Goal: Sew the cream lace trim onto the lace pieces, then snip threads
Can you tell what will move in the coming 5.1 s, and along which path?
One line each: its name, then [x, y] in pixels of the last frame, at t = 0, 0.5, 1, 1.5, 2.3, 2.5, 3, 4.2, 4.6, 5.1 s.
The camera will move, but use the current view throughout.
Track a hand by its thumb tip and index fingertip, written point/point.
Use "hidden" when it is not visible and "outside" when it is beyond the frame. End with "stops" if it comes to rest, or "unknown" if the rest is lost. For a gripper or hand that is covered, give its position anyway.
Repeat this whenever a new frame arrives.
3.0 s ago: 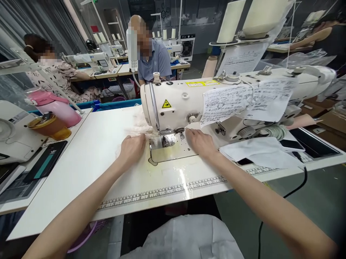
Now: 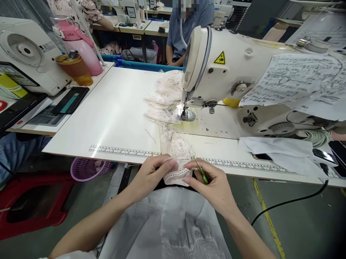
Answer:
green-handled thread snips: [203, 174] [205, 191] [204, 192] [204, 193] [203, 191] [202, 181] [198, 178] [190, 172] [197, 176] [200, 176]
left hand: [176, 160]/[173, 174] [170, 176]/[165, 186] [167, 172]/[163, 184] [175, 182]/[175, 184] [176, 184]/[180, 183] [177, 173]/[176, 181] [179, 164]/[165, 175] [181, 164]/[174, 177] [181, 162]/[169, 174] [182, 157]/[177, 171]
right hand: [185, 175]/[187, 172] [190, 180]/[187, 187] [189, 182]/[188, 189] [188, 182]/[187, 188] [187, 182]/[186, 187] [187, 176]/[188, 179] [184, 174]/[186, 178] [189, 174]/[181, 163] [184, 173]/[185, 171] [185, 174]/[188, 178]

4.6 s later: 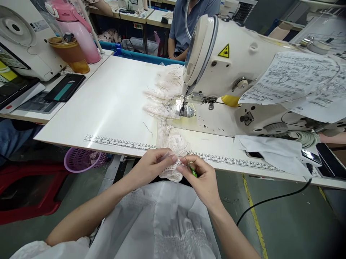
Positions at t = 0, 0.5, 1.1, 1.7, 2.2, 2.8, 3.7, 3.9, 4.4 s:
green-handled thread snips: [192, 169] [196, 170] [196, 169] [195, 170] [193, 172] [193, 171] [193, 172] [194, 174] [193, 177]
left hand: [178, 155]/[165, 167] [179, 150]/[173, 164] [182, 148]/[173, 163] [182, 150]/[173, 164] [188, 151]/[170, 161] [191, 152]/[171, 159] [191, 151]/[171, 158] [192, 151]/[170, 155] [191, 152]/[169, 155]
right hand: [180, 166]/[181, 165] [181, 167]/[184, 171] [182, 168]/[184, 171] [180, 170]/[182, 170] [178, 171]/[180, 173] [180, 171]/[183, 175] [180, 171]/[186, 178] [180, 171]/[192, 183] [179, 170]/[190, 183]

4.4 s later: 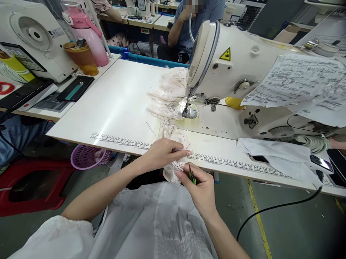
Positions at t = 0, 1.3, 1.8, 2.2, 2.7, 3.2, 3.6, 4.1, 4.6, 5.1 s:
green-handled thread snips: [192, 176] [202, 183] [198, 196] [167, 209] [155, 185] [154, 178] [154, 177] [162, 178] [177, 145] [170, 147]
cream lace piece with trim: [176, 135] [174, 146] [175, 148] [173, 149] [165, 148] [163, 147] [162, 145] [164, 146] [139, 172] [147, 168]
chain of sewn cream lace pieces: [167, 102] [168, 103] [167, 104] [167, 102] [165, 103] [164, 102] [163, 102] [165, 103] [159, 106] [161, 105]
left hand: [192, 152]/[170, 154] [175, 179]/[176, 184] [173, 175]/[175, 176] [163, 169]/[165, 171] [131, 169]/[137, 166] [133, 171]/[137, 154] [131, 171]/[137, 156] [127, 170]/[134, 164] [118, 193]/[125, 197] [134, 180]/[136, 166]
right hand: [179, 169]/[189, 182] [189, 172]/[186, 172] [186, 181]/[184, 186] [170, 188]/[160, 191] [154, 180]/[138, 176] [150, 172]/[138, 164] [144, 172]/[137, 165] [153, 170]/[146, 164] [172, 142]/[166, 138] [171, 147]/[165, 139]

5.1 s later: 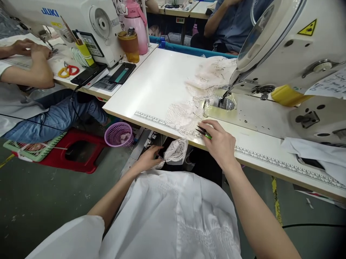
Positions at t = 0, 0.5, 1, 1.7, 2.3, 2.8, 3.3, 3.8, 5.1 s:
green-handled thread snips: [205, 133] [204, 133] [204, 133] [187, 147] [185, 147] [184, 147] [181, 146] [190, 157] [194, 158]
cream lace piece with trim: [175, 151] [173, 145] [182, 159] [177, 158] [176, 159] [175, 159] [175, 160] [173, 164] [174, 168]
left hand: [163, 159]/[164, 148] [179, 153]/[173, 146] [174, 151]/[180, 153] [168, 150]/[174, 150] [167, 151]/[173, 152] [167, 151]/[173, 152] [167, 151]/[173, 152] [167, 151]/[174, 153] [169, 161]/[171, 160]
right hand: [206, 133]/[200, 125] [206, 134]/[200, 125] [207, 134]/[200, 125] [189, 149]/[182, 146] [185, 146]/[180, 145] [184, 146]/[179, 144] [184, 149]/[179, 147] [178, 153]/[177, 152] [181, 156]/[177, 159]

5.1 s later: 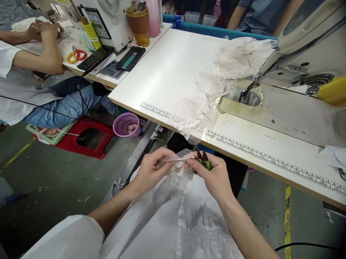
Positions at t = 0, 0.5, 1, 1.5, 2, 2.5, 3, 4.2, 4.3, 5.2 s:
green-handled thread snips: [204, 161] [209, 162] [201, 182] [183, 188] [192, 158] [194, 156] [195, 156] [207, 151] [206, 151] [204, 148]
cream lace piece with trim: [179, 170] [184, 158] [182, 160] [182, 160] [177, 174] [177, 170] [177, 169] [177, 156] [176, 156] [172, 152]
left hand: [174, 161]/[176, 160] [170, 158]/[174, 167] [166, 153]/[171, 155] [167, 151]/[175, 152] [176, 157]/[180, 150] [173, 153]/[177, 146] [170, 153]/[176, 146] [174, 158]/[175, 157] [173, 153]/[173, 158] [167, 143]/[171, 150]
right hand: [188, 158]/[184, 160] [191, 159]/[190, 159] [185, 173]/[179, 170] [178, 185]/[163, 176] [179, 160]/[180, 159] [178, 164]/[182, 159] [178, 164]/[182, 157] [188, 152]/[191, 149] [188, 152]/[191, 149] [188, 148]/[189, 145]

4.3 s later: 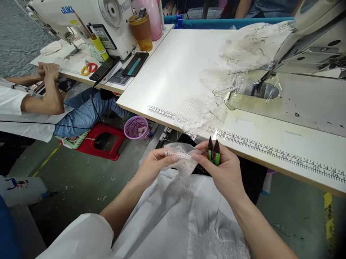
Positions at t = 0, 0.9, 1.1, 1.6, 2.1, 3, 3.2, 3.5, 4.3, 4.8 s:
green-handled thread snips: [214, 153] [211, 149] [211, 147] [209, 146] [208, 147] [204, 147] [205, 146] [205, 147] [212, 161] [199, 139]
cream lace piece with trim: [182, 158] [177, 154] [177, 153] [177, 151] [175, 152] [170, 157] [169, 156] [169, 157] [186, 159] [164, 154]
chain of sewn cream lace pieces: [221, 77] [221, 77] [221, 77] [221, 77] [221, 77] [221, 77] [221, 77] [221, 77] [221, 77] [219, 84]
left hand: [178, 155]/[179, 160] [172, 145]/[177, 152] [171, 145]/[177, 152] [169, 144]/[178, 148] [166, 142]/[175, 145] [159, 138]/[165, 141] [158, 138]/[165, 141] [158, 138]/[165, 142] [194, 180]/[195, 154] [169, 142]/[175, 147]
right hand: [194, 153]/[197, 150] [194, 149]/[196, 146] [194, 147]/[196, 145] [193, 146]/[195, 143] [193, 147]/[194, 145] [191, 146]/[189, 146] [191, 146]/[189, 145] [192, 146]/[189, 145] [189, 157]/[189, 161] [199, 138]/[188, 135]

